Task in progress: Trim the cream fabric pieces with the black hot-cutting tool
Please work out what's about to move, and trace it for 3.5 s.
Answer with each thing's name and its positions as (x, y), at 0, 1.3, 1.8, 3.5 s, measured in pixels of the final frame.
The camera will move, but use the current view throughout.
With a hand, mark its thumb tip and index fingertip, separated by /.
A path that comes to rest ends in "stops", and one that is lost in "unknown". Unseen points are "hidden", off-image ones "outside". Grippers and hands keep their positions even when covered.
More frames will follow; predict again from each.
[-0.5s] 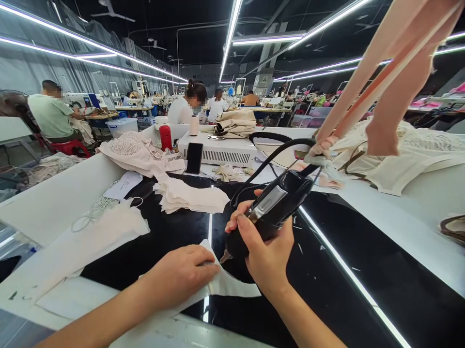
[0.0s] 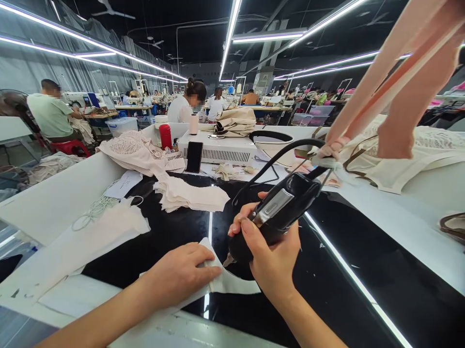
black hot-cutting tool: (278, 212) (309, 230) (292, 220) (294, 196)
cream fabric piece: (207, 281) (182, 268) (182, 267) (207, 229)
left hand: (209, 270)/(219, 272) (218, 286)/(233, 291) (220, 287)/(232, 288) (208, 197)/(211, 197)
right hand: (238, 215)/(255, 209) (266, 230)/(292, 227) (253, 223)/(275, 220) (206, 239)/(202, 238)

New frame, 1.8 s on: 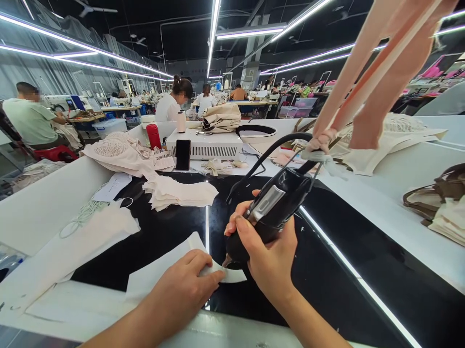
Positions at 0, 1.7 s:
black hot-cutting tool: (274, 207) (276, 185)
cream fabric piece: (174, 262) (198, 224)
left hand: (211, 276)/(223, 277) (197, 193)/(200, 192)
right hand: (234, 212)/(254, 208) (197, 233)/(194, 232)

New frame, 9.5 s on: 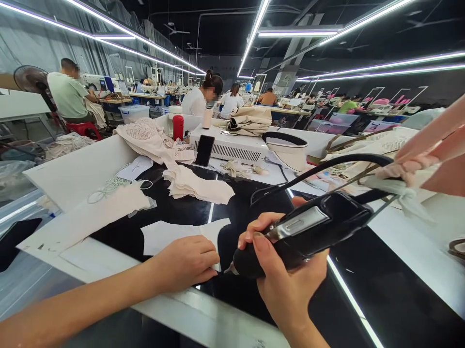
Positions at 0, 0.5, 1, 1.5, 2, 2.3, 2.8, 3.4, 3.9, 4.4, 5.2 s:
black hot-cutting tool: (305, 232) (293, 223) (292, 225) (292, 225) (287, 223) (287, 223) (288, 224) (287, 223) (288, 223) (284, 223) (281, 222)
left hand: (216, 271)/(211, 268) (216, 264)/(213, 269) (216, 259)/(211, 261) (212, 256)/(213, 265) (213, 274)/(216, 265) (212, 276)/(212, 264) (213, 279)/(213, 262) (213, 278)/(211, 260) (209, 280)/(212, 265) stops
right hand: (251, 227)/(292, 201) (243, 223)/(285, 199) (242, 226)/(284, 203) (242, 226)/(283, 204) (245, 224)/(283, 205) (244, 225)/(284, 204) (243, 225)/(284, 204) (242, 227)/(284, 204) (242, 226)/(283, 204) (243, 221)/(281, 204) (242, 219)/(280, 201)

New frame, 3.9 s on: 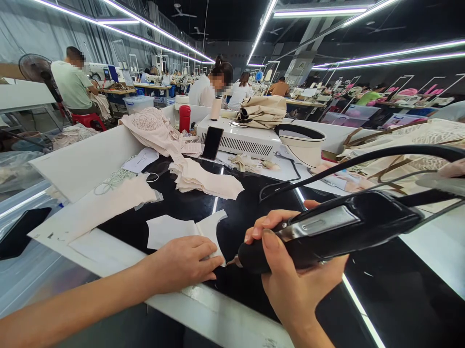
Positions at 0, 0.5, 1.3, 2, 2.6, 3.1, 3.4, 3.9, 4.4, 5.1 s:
black hot-cutting tool: (329, 231) (324, 229) (315, 226) (317, 235) (354, 214) (339, 213) (340, 213) (346, 212) (337, 211) (349, 224)
cream fabric piece: (187, 229) (186, 230) (186, 231) (191, 231) (180, 248) (172, 241) (171, 240) (170, 239) (170, 239) (179, 249)
left hand: (215, 276)/(219, 261) (217, 276)/(217, 261) (214, 274)/(219, 261) (211, 274)/(216, 259) (227, 271)/(233, 267) (235, 268)/(243, 259) (232, 267)/(240, 255) (232, 266)/(241, 254) (231, 266)/(241, 255) (224, 261)/(232, 257)
right hand: (256, 226)/(307, 203) (258, 220)/(305, 204) (256, 218)/(302, 201) (251, 228)/(296, 206) (295, 203)/(331, 206) (282, 209)/(316, 204) (280, 210)/(317, 207) (285, 209)/(318, 205) (284, 208)/(314, 205) (287, 216)/(321, 216)

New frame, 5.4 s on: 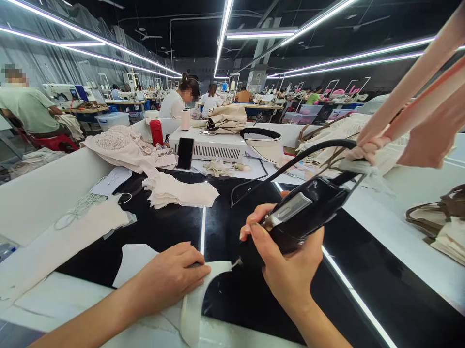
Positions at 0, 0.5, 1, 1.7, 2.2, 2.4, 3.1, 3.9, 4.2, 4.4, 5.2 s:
black hot-cutting tool: (294, 217) (295, 214) (294, 215) (274, 211) (286, 212) (286, 213) (296, 222) (298, 230) (301, 236) (304, 241) (273, 222)
cream fabric piece: (158, 271) (159, 271) (158, 271) (157, 267) (158, 266) (158, 266) (159, 266) (161, 263) (165, 263) stops
left hand: (204, 272)/(210, 274) (202, 270)/(212, 278) (200, 269)/(217, 274) (201, 268)/(217, 274) (199, 270)/(215, 274) (199, 269)/(215, 274) (199, 271)/(215, 277) (179, 282)/(205, 274) (184, 278)/(204, 282) (194, 281)/(206, 281) (220, 321)/(215, 280)
right hand: (248, 218)/(276, 214) (248, 214)/(276, 210) (248, 215)/(277, 212) (233, 212)/(258, 206) (241, 213)/(267, 209) (243, 212)/(269, 207) (247, 220)/(273, 213) (243, 228)/(275, 224) (244, 233)/(277, 231) (244, 237)/(278, 234) (227, 221)/(256, 218)

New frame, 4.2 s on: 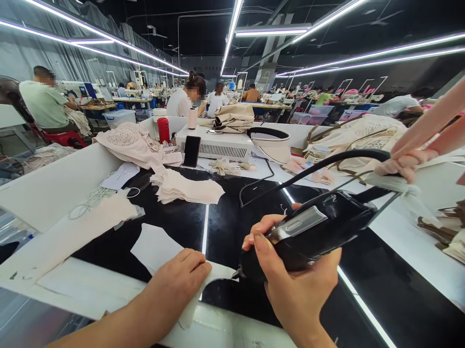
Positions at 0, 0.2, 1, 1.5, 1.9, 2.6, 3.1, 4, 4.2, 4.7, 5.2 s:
black hot-cutting tool: (309, 232) (311, 237) (281, 217) (281, 214) (282, 219) (264, 207) (255, 206) (291, 211) (318, 225) (325, 245) (322, 248)
cream fabric piece: (171, 255) (171, 254) (172, 255) (170, 254) (170, 254) (170, 254) (171, 255) (183, 258) (182, 258) (182, 263) (183, 266)
left hand: (189, 271)/(208, 275) (199, 274)/(211, 275) (223, 313)/(219, 274) (221, 311)/(218, 276) (214, 314)/(219, 276) (222, 308)/(218, 276) (223, 311)/(220, 276) (182, 267)/(198, 268) (194, 263)/(201, 257) (197, 266)/(199, 261) (202, 267)/(200, 269)
right hand: (251, 228)/(284, 226) (252, 232)/(286, 229) (235, 216)/(263, 213) (233, 215)/(263, 206) (233, 220)/(263, 212) (223, 209)/(250, 203) (217, 208)/(241, 201) (240, 214)/(269, 205) (256, 227)/(289, 207) (262, 240)/(300, 215) (259, 244)/(299, 217)

